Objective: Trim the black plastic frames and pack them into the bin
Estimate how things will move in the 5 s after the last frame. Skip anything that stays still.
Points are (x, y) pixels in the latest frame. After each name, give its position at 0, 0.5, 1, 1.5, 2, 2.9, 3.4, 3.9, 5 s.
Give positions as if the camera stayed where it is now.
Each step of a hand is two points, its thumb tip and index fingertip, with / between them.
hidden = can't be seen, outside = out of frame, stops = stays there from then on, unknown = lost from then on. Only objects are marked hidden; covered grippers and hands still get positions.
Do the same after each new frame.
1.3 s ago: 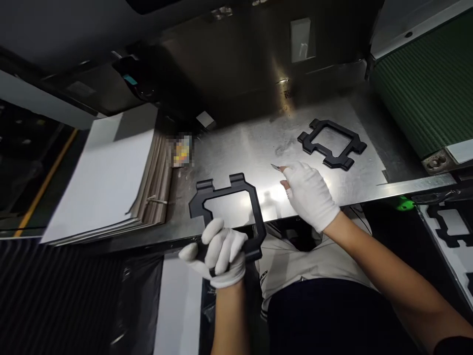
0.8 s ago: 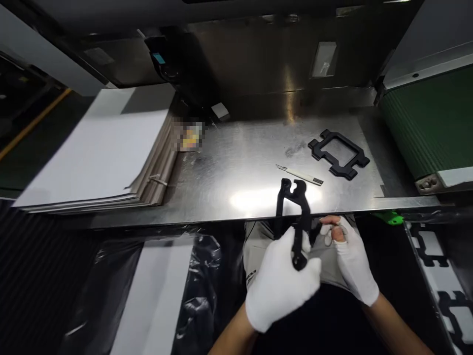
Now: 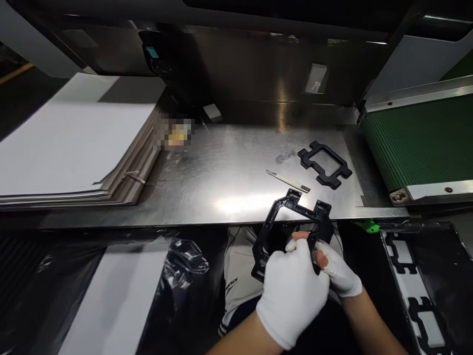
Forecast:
black plastic frame: (291, 237) (296, 237) (281, 244) (258, 265) (234, 288) (166, 259) (162, 268) stops
black plastic frame: (324, 164) (324, 164) (324, 164) (324, 164) (323, 163) (320, 160) (210, 248) (254, 278) (276, 272)
slim craft knife: (288, 181) (288, 181) (288, 181) (288, 181) (288, 181) (288, 181) (288, 181) (288, 171) (288, 296)
left hand: (310, 265)/(304, 255) (312, 269)/(307, 256) (304, 272)/(302, 266) unknown
right hand: (318, 251)/(293, 238) (311, 249)/(292, 241) (315, 257)/(292, 243) (289, 256)/(282, 245) (225, 325)/(232, 338) (318, 180)/(322, 166) (240, 277)/(239, 249) (296, 181)/(294, 180) (284, 290)/(283, 299)

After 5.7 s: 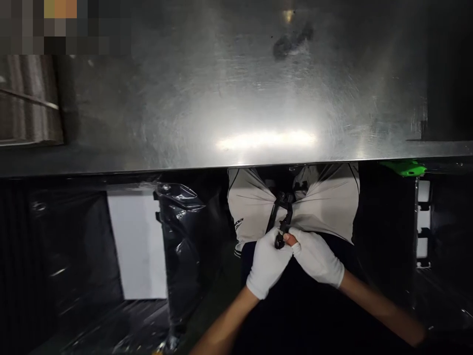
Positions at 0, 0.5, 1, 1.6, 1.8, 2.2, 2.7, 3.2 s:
black plastic frame: (282, 218) (278, 220) (264, 222) (266, 226) (265, 226) (266, 226) (263, 225) (194, 132)
slim craft knife: (290, 238) (300, 228) (294, 240) (294, 242) (294, 242) (294, 242) (303, 232) (378, 129)
left hand: (290, 238)/(283, 245) (286, 238)/(285, 239) (287, 239)/(274, 240) (290, 240)/(276, 242) (290, 241)/(276, 241) (289, 240)/(276, 247) (284, 232)/(276, 242) (170, 121)/(195, 195)
right hand: (285, 235)/(284, 243) (300, 230)/(304, 243) (292, 241)/(298, 249) (293, 242)/(298, 249) (294, 243)/(300, 251) (294, 242)/(301, 252) (302, 233)/(304, 243) (364, 136)/(362, 130)

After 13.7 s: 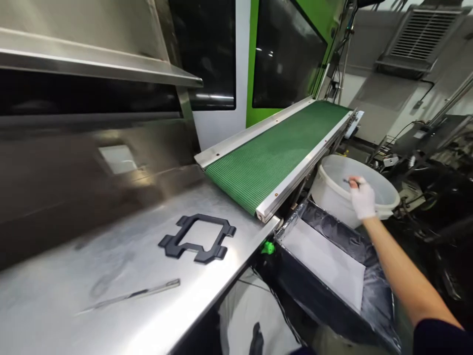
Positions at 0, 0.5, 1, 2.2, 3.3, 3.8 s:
black plastic frame: hidden (249, 352) outside outside outside outside
slim craft knife: (133, 295) (146, 306) outside outside outside outside
right hand: (348, 185)/(348, 193) (175, 309)/(177, 311) outside outside outside outside

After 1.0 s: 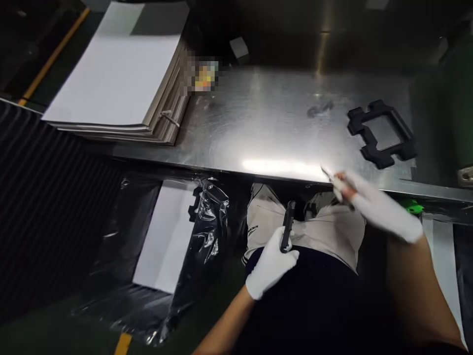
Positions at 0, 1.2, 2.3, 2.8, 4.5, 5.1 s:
black plastic frame: (288, 227) (300, 229) (267, 221) (276, 236) (273, 234) (273, 142)
slim craft knife: (336, 184) (303, 242) (293, 242) (297, 256) (332, 246) (288, 169)
left hand: (296, 255)/(294, 238) (302, 250)/(300, 250) (280, 220)/(277, 229) (297, 256)/(287, 253) (277, 236)/(268, 261) (269, 133)/(271, 156)
right hand: (331, 203)/(327, 210) (301, 245)/(294, 246) (285, 244)/(288, 236) (298, 258)/(301, 265) (329, 244)/(326, 260) (290, 170)/(290, 168)

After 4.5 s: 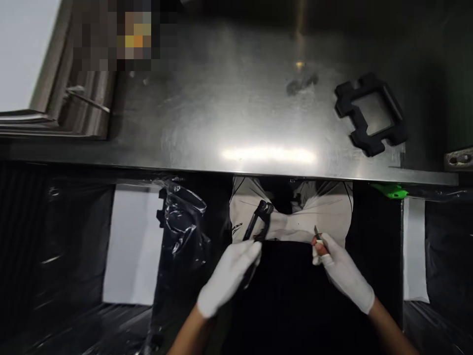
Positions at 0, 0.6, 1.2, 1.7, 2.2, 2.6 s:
black plastic frame: (256, 240) (241, 132) (251, 135) (209, 172) (222, 229) (29, 285)
slim craft knife: (320, 243) (267, 163) (284, 141) (310, 136) stops
left hand: (260, 242)/(252, 269) (235, 119)/(240, 153) (248, 119)/(250, 155) (160, 166)/(183, 202) (218, 233)/(224, 226) (88, 262)/(101, 254)
right hand: (317, 240)/(315, 254) (270, 165)/(270, 160) (291, 144)/(292, 144) (266, 146)/(238, 153) (248, 209)/(255, 233) (235, 254)/(253, 250)

